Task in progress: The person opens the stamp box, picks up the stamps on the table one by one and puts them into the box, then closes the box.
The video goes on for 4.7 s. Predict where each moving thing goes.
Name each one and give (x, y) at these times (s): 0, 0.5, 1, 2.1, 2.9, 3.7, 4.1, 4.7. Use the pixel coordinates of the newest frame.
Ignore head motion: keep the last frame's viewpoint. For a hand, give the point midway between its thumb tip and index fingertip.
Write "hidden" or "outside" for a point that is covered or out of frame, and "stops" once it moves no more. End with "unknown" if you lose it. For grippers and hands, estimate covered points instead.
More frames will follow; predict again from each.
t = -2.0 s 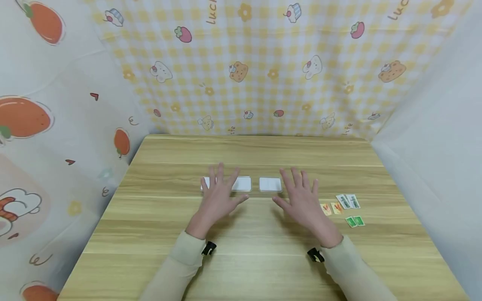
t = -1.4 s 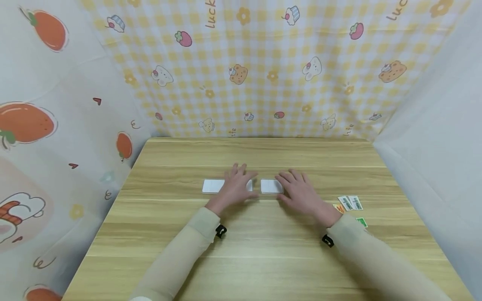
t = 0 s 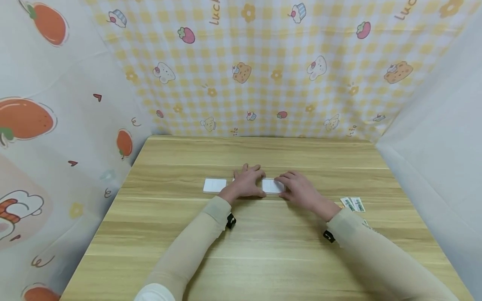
clear plastic lid: (273, 185) (273, 185) (278, 179) (275, 162) stops
left hand: (264, 187) (264, 188) (264, 188) (265, 187) (265, 187) (265, 187) (265, 187) (254, 177)
right hand: (275, 189) (276, 189) (283, 183) (276, 165) (275, 160) stops

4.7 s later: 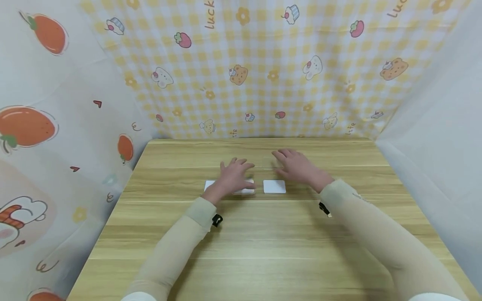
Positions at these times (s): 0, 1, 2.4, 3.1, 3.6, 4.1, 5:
left hand: (253, 177) (235, 188) stops
right hand: (272, 162) (248, 186) (247, 187) (247, 187) (247, 187) (247, 187) (252, 178)

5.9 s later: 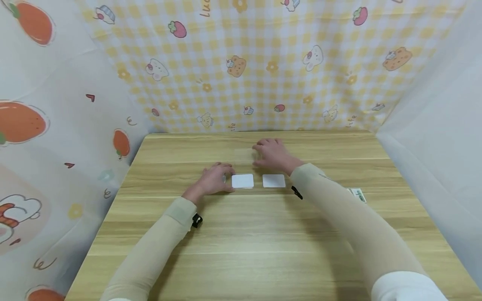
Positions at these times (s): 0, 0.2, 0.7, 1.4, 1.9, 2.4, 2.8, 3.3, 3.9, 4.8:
left hand: (232, 183) (232, 183) (232, 183) (232, 183) (233, 182) (221, 177) (212, 179) (208, 182) stops
right hand: (250, 156) (249, 157) (248, 158) (248, 158) (251, 157) (249, 157) (239, 165) (226, 179) (221, 184) (221, 185)

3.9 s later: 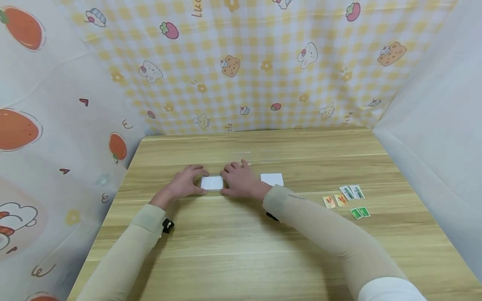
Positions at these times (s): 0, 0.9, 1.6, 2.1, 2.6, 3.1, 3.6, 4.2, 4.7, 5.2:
clear plastic lid: (212, 182) (212, 182) (214, 171) (214, 172) (214, 172) (214, 173) (213, 180) (212, 184) stops
small white stamp box: (212, 183) (212, 183) (214, 172) (214, 173) (214, 173) (214, 174) (213, 180) (212, 185) stops
left hand: (205, 185) (204, 185) (205, 180) (207, 179) (198, 171) (201, 170) (201, 181) (204, 186) stops

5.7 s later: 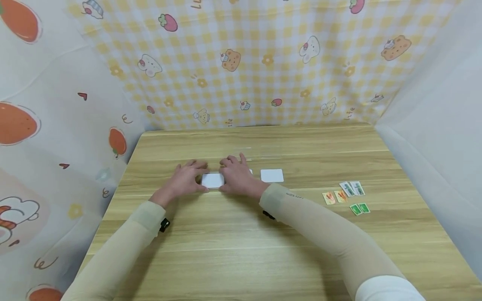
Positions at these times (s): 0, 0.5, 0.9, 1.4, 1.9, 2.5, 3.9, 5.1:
clear plastic lid: (212, 179) (214, 178) (214, 175) (218, 158) (215, 152) stops
left hand: (205, 181) (206, 181) (201, 181) (202, 181) (202, 179) (201, 179) (209, 172) (259, 172)
right hand: (216, 182) (218, 182) (219, 177) (222, 157) (219, 148) (218, 155) (242, 152) (316, 166)

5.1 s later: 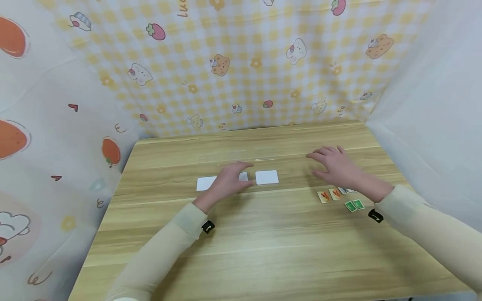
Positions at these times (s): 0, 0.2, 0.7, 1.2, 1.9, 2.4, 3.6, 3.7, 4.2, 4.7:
white and green stamp: (340, 186) (340, 186) (340, 186) (341, 185) (341, 183) (341, 180) (298, 167) (294, 167) (279, 168) (274, 174)
right hand: (308, 166) (318, 169) (335, 183) (336, 185) (335, 186) (336, 179) (292, 164) (288, 164) (274, 165) (269, 171)

